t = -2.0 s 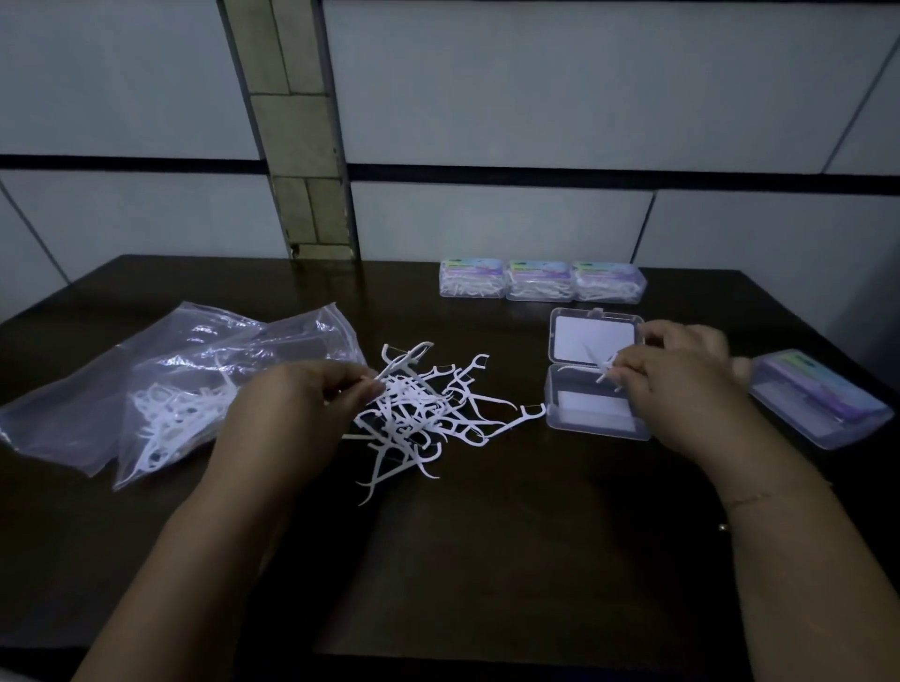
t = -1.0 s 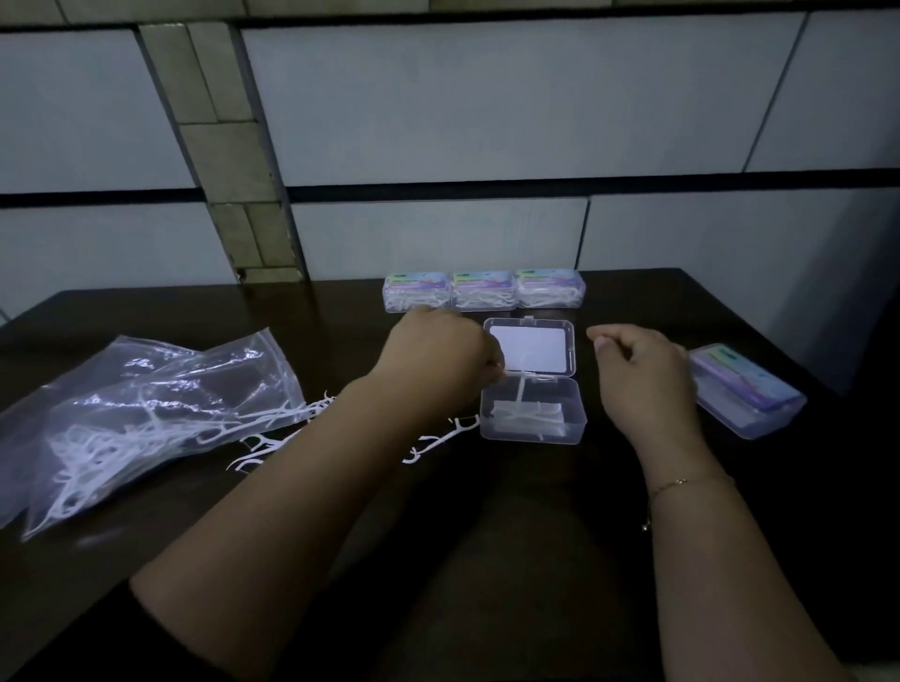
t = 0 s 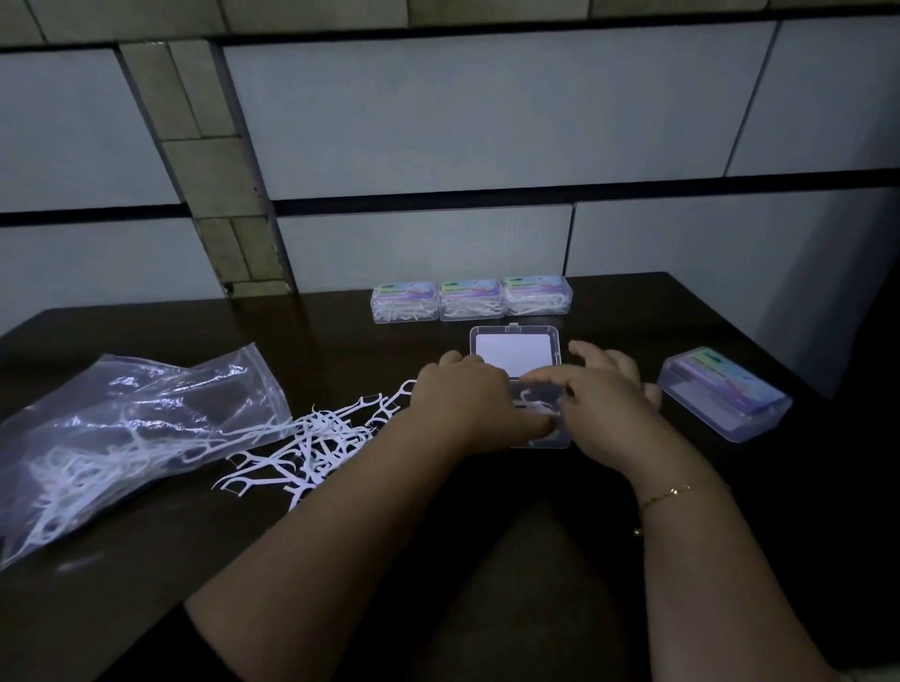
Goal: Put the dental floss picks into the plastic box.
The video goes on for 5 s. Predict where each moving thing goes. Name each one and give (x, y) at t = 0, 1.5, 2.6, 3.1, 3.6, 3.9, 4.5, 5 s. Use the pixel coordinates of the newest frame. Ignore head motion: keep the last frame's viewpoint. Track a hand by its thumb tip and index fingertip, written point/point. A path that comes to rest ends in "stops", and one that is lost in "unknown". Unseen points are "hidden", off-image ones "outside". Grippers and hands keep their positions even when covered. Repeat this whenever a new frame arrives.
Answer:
small bunch of white floss picks: hidden hidden (420, 386) (514, 356) (531, 382) (576, 379) (513, 402) hidden
small bunch of white floss picks: hidden hidden (321, 470) (335, 450) (339, 444) (339, 442) (351, 439) (461, 371)
left hand: (553, 413)/(506, 393) (316, 518)/(319, 421) (316, 467)/(318, 465) (331, 439)/(333, 430) (335, 427)/(335, 426) (334, 425)/(335, 427) (348, 425)/(347, 423) (446, 363)/(443, 365)
right hand: (554, 405)/(524, 364) (375, 462)/(395, 397) (438, 378)/(432, 382) (533, 352)/(524, 350) (573, 399)/(557, 378) (612, 416)/(607, 382) (530, 385)/(522, 358) (579, 377)/(569, 355)

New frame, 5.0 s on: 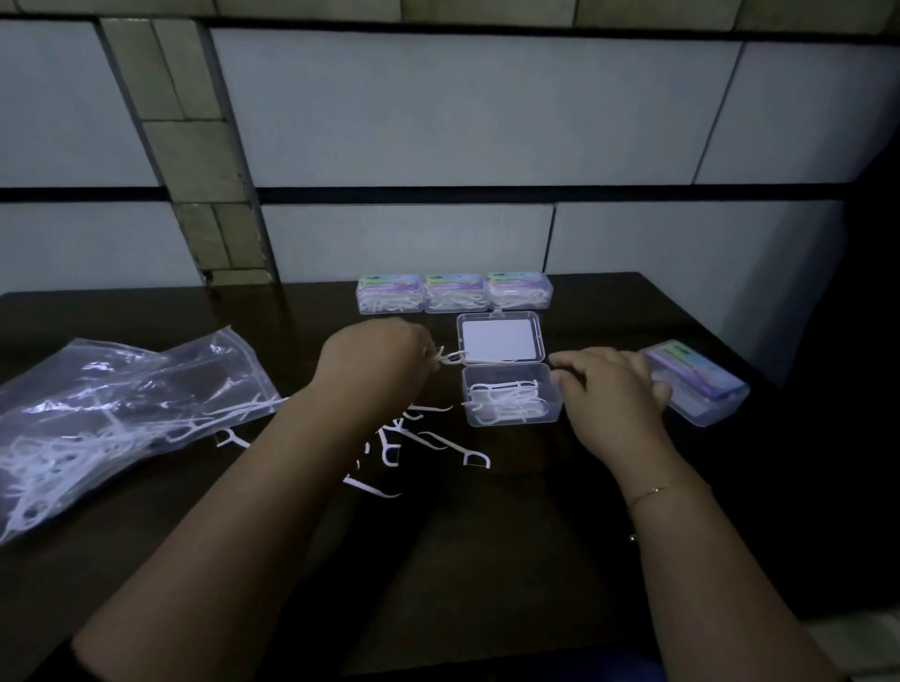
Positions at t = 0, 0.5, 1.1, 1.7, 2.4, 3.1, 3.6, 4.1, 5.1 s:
small bunch of white floss picks: (450, 357) (529, 375) (503, 391) (510, 374) hidden hidden hidden hidden hidden
white floss pick: hidden hidden hidden hidden hidden hidden (421, 416) (425, 431) (470, 395)
left hand: (436, 349)/(432, 353) (521, 363)/(504, 372) (504, 425)/(480, 395) (516, 345)/(515, 349) (465, 367)/(471, 358) (371, 475)/(371, 469) (388, 429)/(361, 401) (377, 415)/(376, 399) (377, 423)/(365, 406)
right hand: (562, 364)/(552, 345) (549, 371)/(533, 369) (532, 372)/(518, 361) (533, 369)/(517, 362) (520, 368)/(506, 361) (425, 419)/(421, 436) (401, 402)/(429, 391) (414, 413)/(423, 421) (477, 402)/(472, 411)

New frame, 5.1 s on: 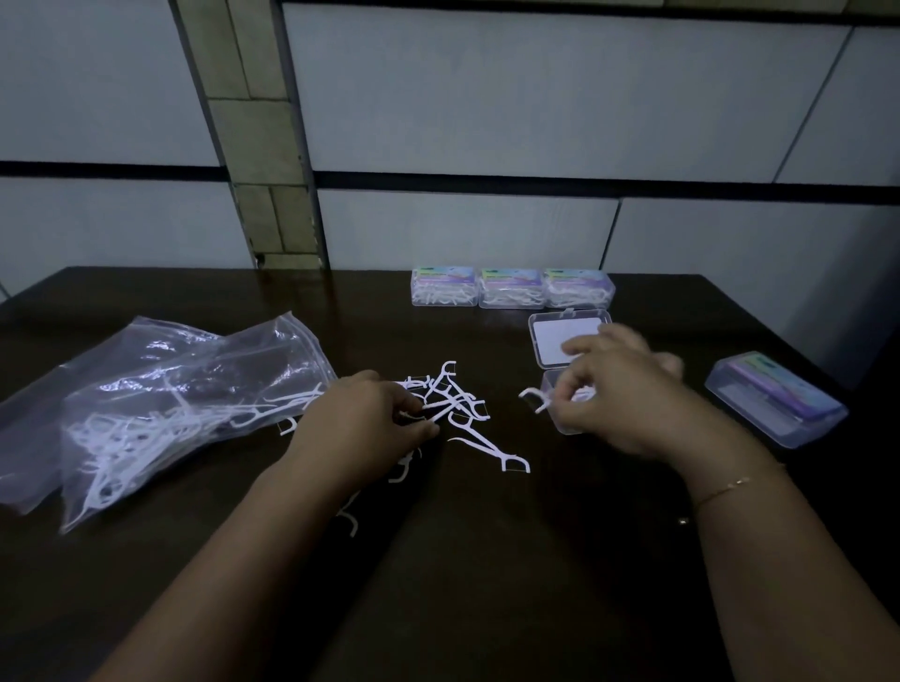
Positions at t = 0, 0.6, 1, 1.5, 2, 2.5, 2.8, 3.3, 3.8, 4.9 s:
white floss pick: (543, 399) (585, 396) hidden hidden hidden hidden hidden hidden hidden hidden
white floss pick: (492, 453) (492, 453) (463, 443) (475, 452) (554, 383) hidden hidden hidden hidden hidden
small bunch of white floss picks: hidden (439, 416) (445, 422) (421, 394) (462, 364) (570, 383) hidden hidden hidden hidden
white floss pick: hidden hidden hidden (469, 404) (469, 404) (469, 404) (469, 404) (447, 389) (472, 392) hidden
left hand: (440, 421)/(424, 402) (430, 422)/(430, 419) (439, 416)/(435, 413) (423, 394)/(412, 416) (463, 383)/(447, 387) (577, 341)/(566, 337) (484, 345)/(481, 345) (364, 434)/(366, 432) (336, 480)/(339, 447) (338, 463)/(346, 462)
right hand: (550, 407)/(546, 416) (590, 405)/(580, 404) (466, 428)/(475, 417) (493, 457)/(497, 452) (573, 379)/(570, 383) (629, 336)/(630, 324) (561, 342)/(558, 336) (461, 390)/(465, 383) (473, 405)/(488, 401) (416, 419)/(386, 372)

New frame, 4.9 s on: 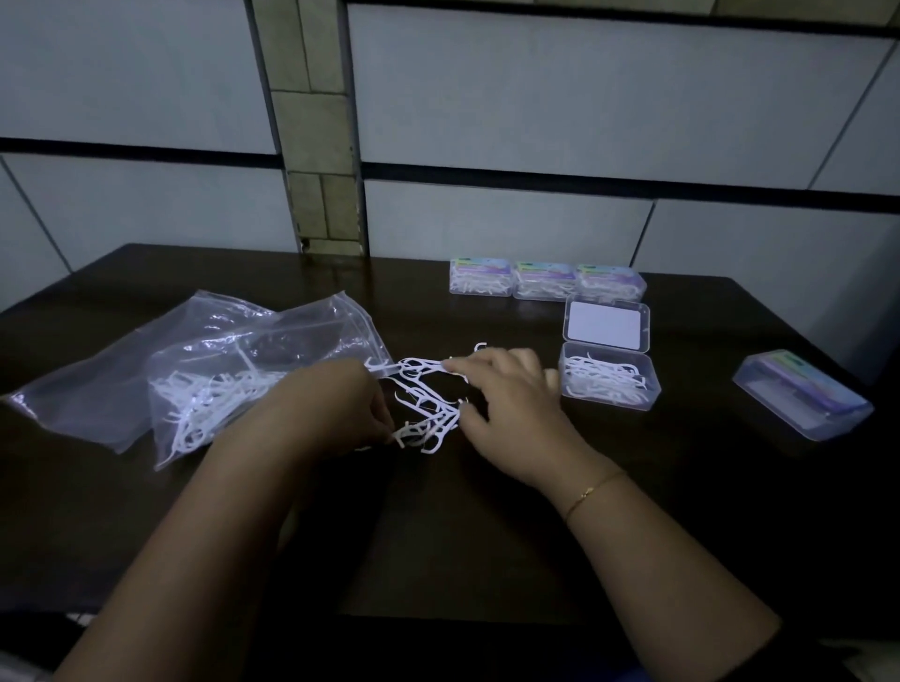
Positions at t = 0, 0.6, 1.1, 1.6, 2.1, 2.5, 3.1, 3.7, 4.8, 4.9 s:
clear plastic box with hinged lid: (609, 371) (609, 371) (609, 371) (609, 371) (609, 371) (609, 371) (609, 371) (609, 371) (568, 378) (569, 378)
small bunch of white floss picks: (404, 433) (450, 401) (609, 346) (606, 360) hidden hidden hidden hidden hidden hidden
small bunch of white floss picks: hidden hidden hidden (450, 434) (450, 434) (450, 443) (496, 447) (585, 367) hidden hidden
small bunch of white floss picks: hidden hidden hidden hidden (426, 405) (432, 403) (459, 414) (452, 401) (522, 366) (528, 369)
left hand: (389, 430)/(396, 430) (433, 416)/(432, 414) (593, 338)/(600, 330) (548, 333)/(559, 319) (404, 401)/(436, 385) (427, 398)/(455, 376) (450, 413)/(450, 402) (437, 422)/(442, 418) (533, 366)/(545, 359) (542, 367)/(556, 357)
right hand: (462, 394)/(435, 350) (571, 347)/(564, 311) (650, 367)/(642, 391) (663, 351)/(657, 339) (481, 398)/(432, 381) (452, 418)/(435, 414) (501, 448)/(510, 448) (591, 355)/(592, 363) (609, 323)/(594, 321) (612, 324)/(597, 323)

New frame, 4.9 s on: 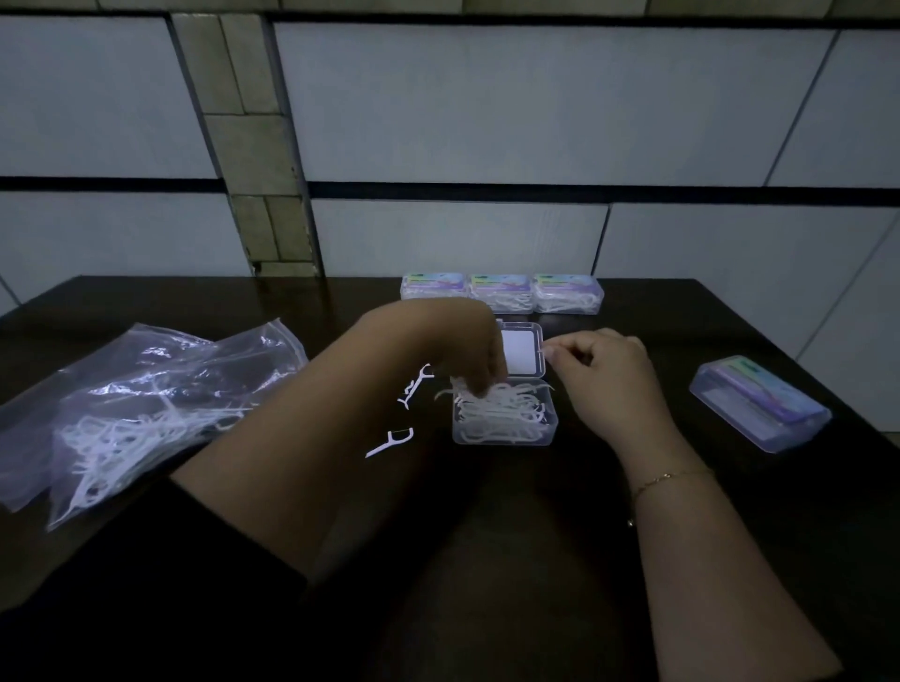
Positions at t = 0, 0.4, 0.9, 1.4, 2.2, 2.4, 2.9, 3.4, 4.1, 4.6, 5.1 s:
small bunch of white floss picks: (415, 385) (415, 385) (415, 385) (415, 385) (415, 385) (380, 390) (384, 402) (392, 362) (507, 394) hidden hidden
white floss pick: (391, 443) (391, 443) (391, 443) (391, 443) (391, 443) (391, 443) (374, 468) (372, 465) (380, 426) (497, 389) hidden
left hand: (484, 388)/(502, 376) (457, 397)/(458, 386) (448, 393)/(446, 385) (298, 435)/(319, 428) (338, 453)/(378, 417) (349, 441)/(389, 415) (336, 479)/(348, 476) (341, 483)/(337, 478) (357, 438)/(363, 437) (480, 384)/(488, 379) (493, 457)/(443, 359)
right hand: (553, 339)/(540, 338) (542, 366)/(534, 355) (557, 358)/(543, 350) (437, 377)/(421, 372) (407, 400)/(382, 381) (386, 380)/(375, 378) (369, 419)/(392, 392) (376, 380)/(398, 382) (504, 397)/(507, 400) (557, 352)/(549, 350) (522, 395)/(517, 375)

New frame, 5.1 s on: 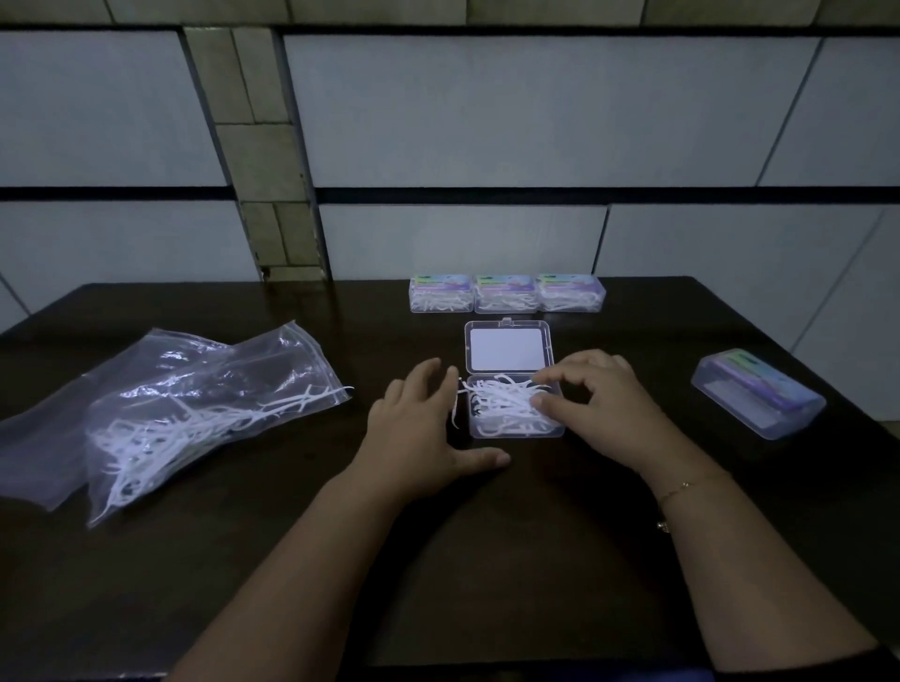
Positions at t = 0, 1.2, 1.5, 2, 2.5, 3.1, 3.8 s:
clear zip bag of floss picks: (211, 409) (211, 409) (211, 409) (211, 409) (211, 409) (211, 409) (226, 399)
white floss pick: (457, 404) (425, 417) (431, 393) (512, 382) hidden hidden hidden
left hand: (508, 449)/(456, 357) (414, 435)/(395, 431) (427, 419)/(412, 420) (497, 387)/(509, 377) (507, 391)/(503, 381) (416, 429)/(380, 339) (199, 483)/(160, 330)
right hand: (533, 389)/(528, 370) (554, 356)/(549, 351) (561, 348)/(552, 350) (565, 342)/(558, 350) (548, 372)/(538, 379) (514, 360)/(507, 350) (306, 368)/(318, 384)

